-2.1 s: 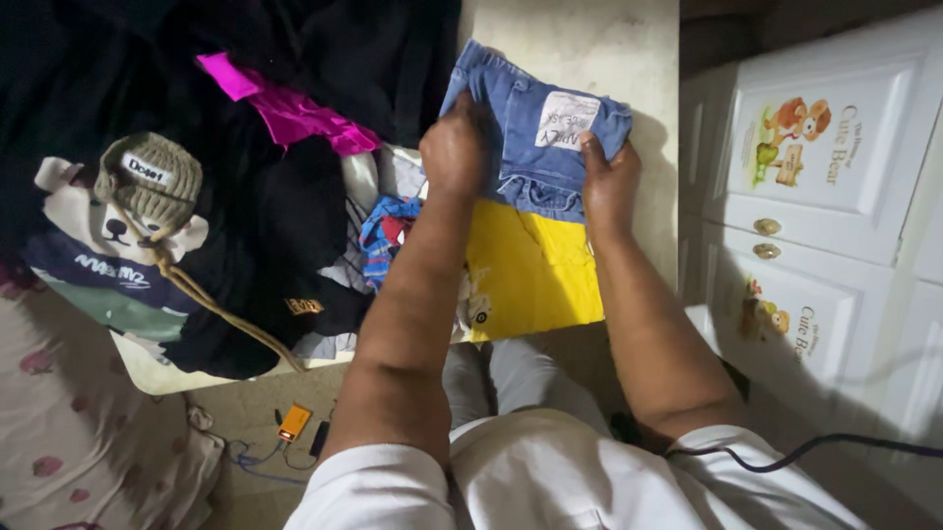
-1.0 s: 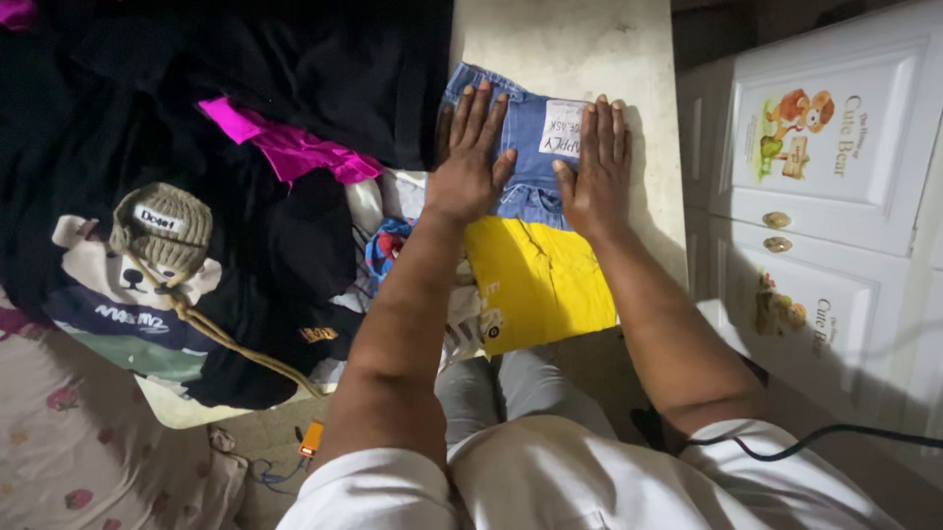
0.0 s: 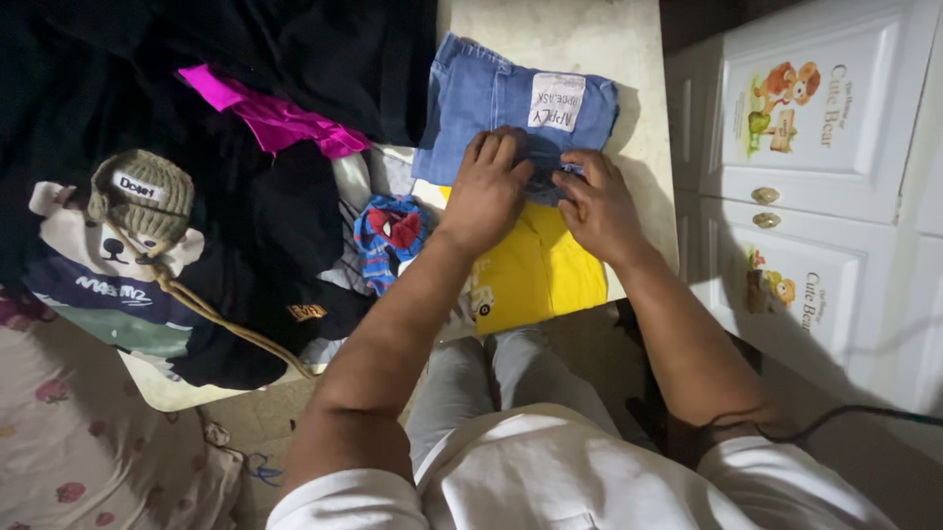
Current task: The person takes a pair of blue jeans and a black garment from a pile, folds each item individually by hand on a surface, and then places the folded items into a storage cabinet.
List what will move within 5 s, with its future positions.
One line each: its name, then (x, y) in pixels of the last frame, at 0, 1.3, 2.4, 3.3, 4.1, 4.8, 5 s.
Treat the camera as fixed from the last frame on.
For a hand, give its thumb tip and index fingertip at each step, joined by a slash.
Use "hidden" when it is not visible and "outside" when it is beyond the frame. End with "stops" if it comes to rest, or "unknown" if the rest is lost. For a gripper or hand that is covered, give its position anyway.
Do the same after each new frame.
left hand: (520, 190)/(526, 171) (508, 136)/(498, 135) (524, 126)/(502, 79) (538, 165)/(538, 110) (540, 168)/(514, 115) (544, 181)/(515, 129) (519, 206)/(496, 181)
right hand: (564, 205)/(558, 178) (574, 158)/(582, 155) (541, 164)/(552, 115) (564, 145)/(568, 133) (541, 197)/(540, 159) (546, 195)/(568, 145) (548, 181)/(567, 144)

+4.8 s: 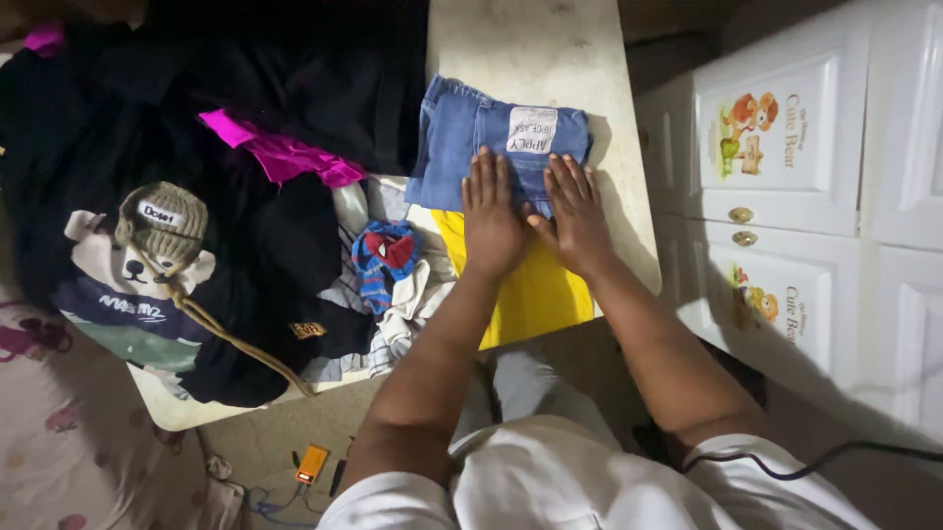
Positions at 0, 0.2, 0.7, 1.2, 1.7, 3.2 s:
blue denim jeans with white patch: (498, 147) (498, 147) (492, 150) (489, 143) (544, 173) outside
left hand: (526, 203)/(497, 156) (504, 227)/(482, 204) (513, 191)/(510, 196) (516, 161)/(500, 159) (534, 199)/(534, 177) outside
right hand: (529, 216)/(548, 171) (530, 204)/(547, 169) (526, 149)/(535, 93) (532, 138)/(543, 89) (650, 125)/(599, 128) outside

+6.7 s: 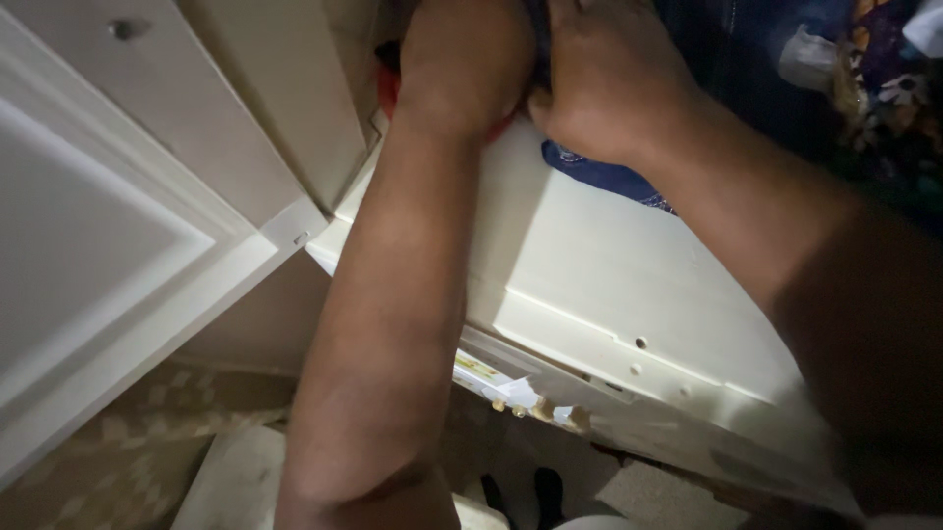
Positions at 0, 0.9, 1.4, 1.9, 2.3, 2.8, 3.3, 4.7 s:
blue denim jeans with white patch: (539, 26) (548, 68) (565, 178) hidden hidden hidden hidden hidden
left hand: (509, 37)/(505, 47) (544, 95)/(534, 17) outside/(527, 415) outside outside outside outside outside
right hand: (537, 95)/outside (563, 126)/(551, 14) (643, 506)/(679, 364) outside outside outside outside outside

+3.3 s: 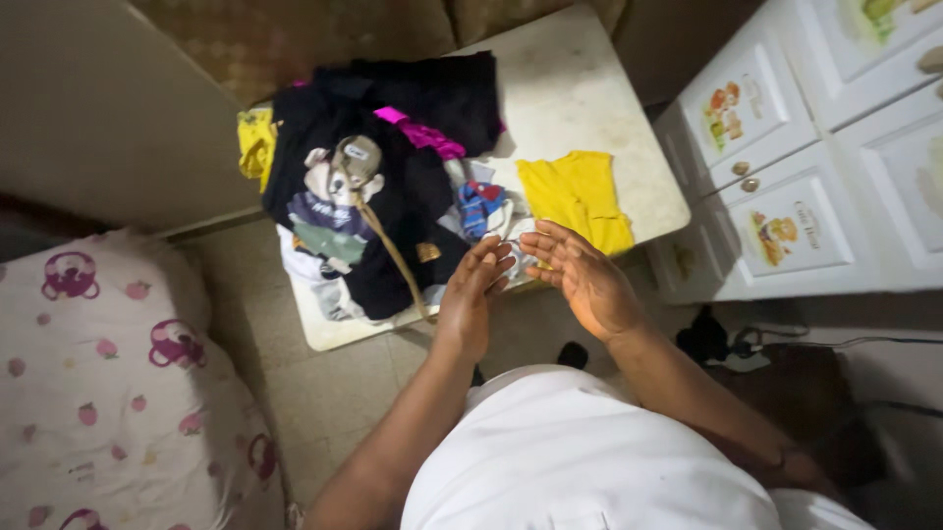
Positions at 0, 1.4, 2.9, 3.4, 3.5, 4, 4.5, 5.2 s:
black garment with silver buttons: (435, 96) (435, 96) (451, 94) (531, 65) (548, 86) (592, 162) (608, 162) (607, 157)
bright pink garment: (421, 134) (421, 134) (429, 136) (437, 112) stops
left hand: (490, 259)/(498, 238) (442, 166)/(440, 159) (400, 129)/(388, 119) (467, 100)/(427, 58) (484, 103)/(439, 53) (546, 147)/(511, 97) (570, 129)/(566, 110) (565, 150)/(561, 132)
right hand: (579, 245)/(540, 224) (488, 141)/(481, 137) (451, 90)/(446, 79) (544, 43)/(532, 37) (574, 55)/(560, 50) (649, 129)/(640, 111) (668, 112)/(660, 81) (686, 93)/(677, 75)

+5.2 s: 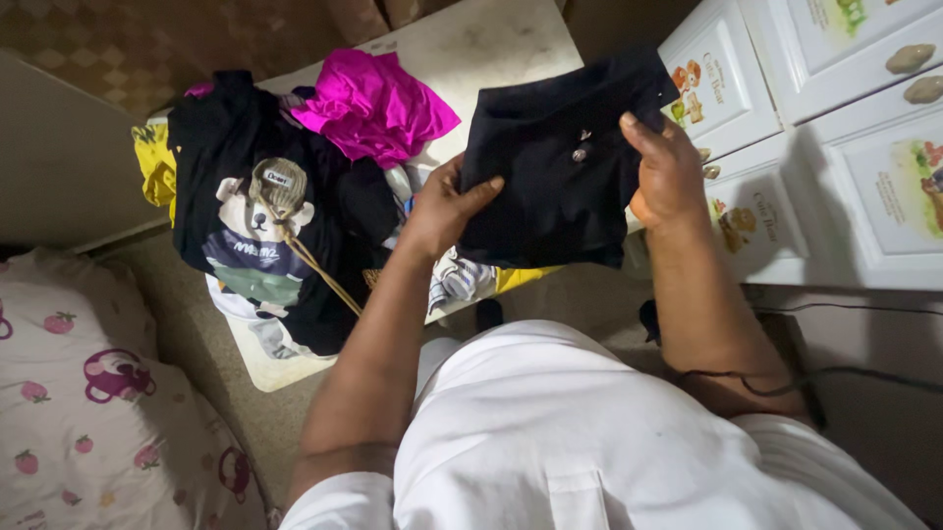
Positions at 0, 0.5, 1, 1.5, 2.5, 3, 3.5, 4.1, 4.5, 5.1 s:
black garment with silver buttons: (554, 169) (534, 158) (553, 176) (544, 126) (538, 138) (547, 150) (545, 181) (524, 179) (536, 179) (537, 182)
left hand: (502, 184)/(498, 158) (478, 146)/(484, 139) (479, 186)/(481, 180) (479, 117)/(465, 116) (462, 147)/(430, 99) (468, 108)/(442, 77) (512, 123)/(492, 103) (496, 110)/(469, 77) (547, 188)/(523, 142) (550, 217)/(532, 172)
right hand: (630, 122)/(621, 95) (588, 175)/(586, 153) (606, 150)/(620, 121) (605, 111)/(634, 98) (611, 155)/(623, 99) (639, 154)/(658, 99) (557, 194)/(565, 124) (546, 189)/(543, 162) (561, 193)/(560, 178) (537, 187)/(549, 149)

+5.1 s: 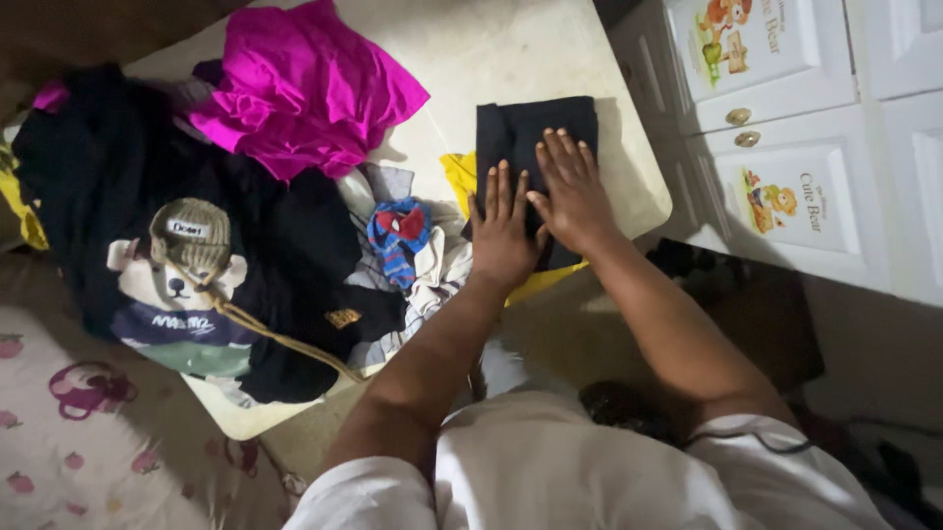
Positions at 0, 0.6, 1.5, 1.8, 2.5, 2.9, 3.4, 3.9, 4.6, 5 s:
black garment with silver buttons: (533, 180) (533, 180) (533, 180) (533, 180) (484, 153) (480, 161) (519, 156) (517, 180) (512, 184) (513, 187)
left hand: (548, 227)/(524, 172) (546, 226)/(516, 170) (554, 246)/(559, 199) (556, 258)/(548, 195) (538, 237)/(489, 179) (465, 210)/(466, 186) (461, 194)/(480, 169) (487, 238)/(483, 215) (531, 242)/(526, 191) (527, 246)/(538, 210)
right hand: (531, 190)/(545, 140) (517, 149)/(539, 93) (606, 199)/(593, 190) (596, 194)/(592, 183) (545, 185)/(524, 158) (562, 163)/(544, 137) (604, 149)/(557, 140) (558, 189)/(577, 136) (552, 216)/(557, 177) (570, 195)/(588, 178)

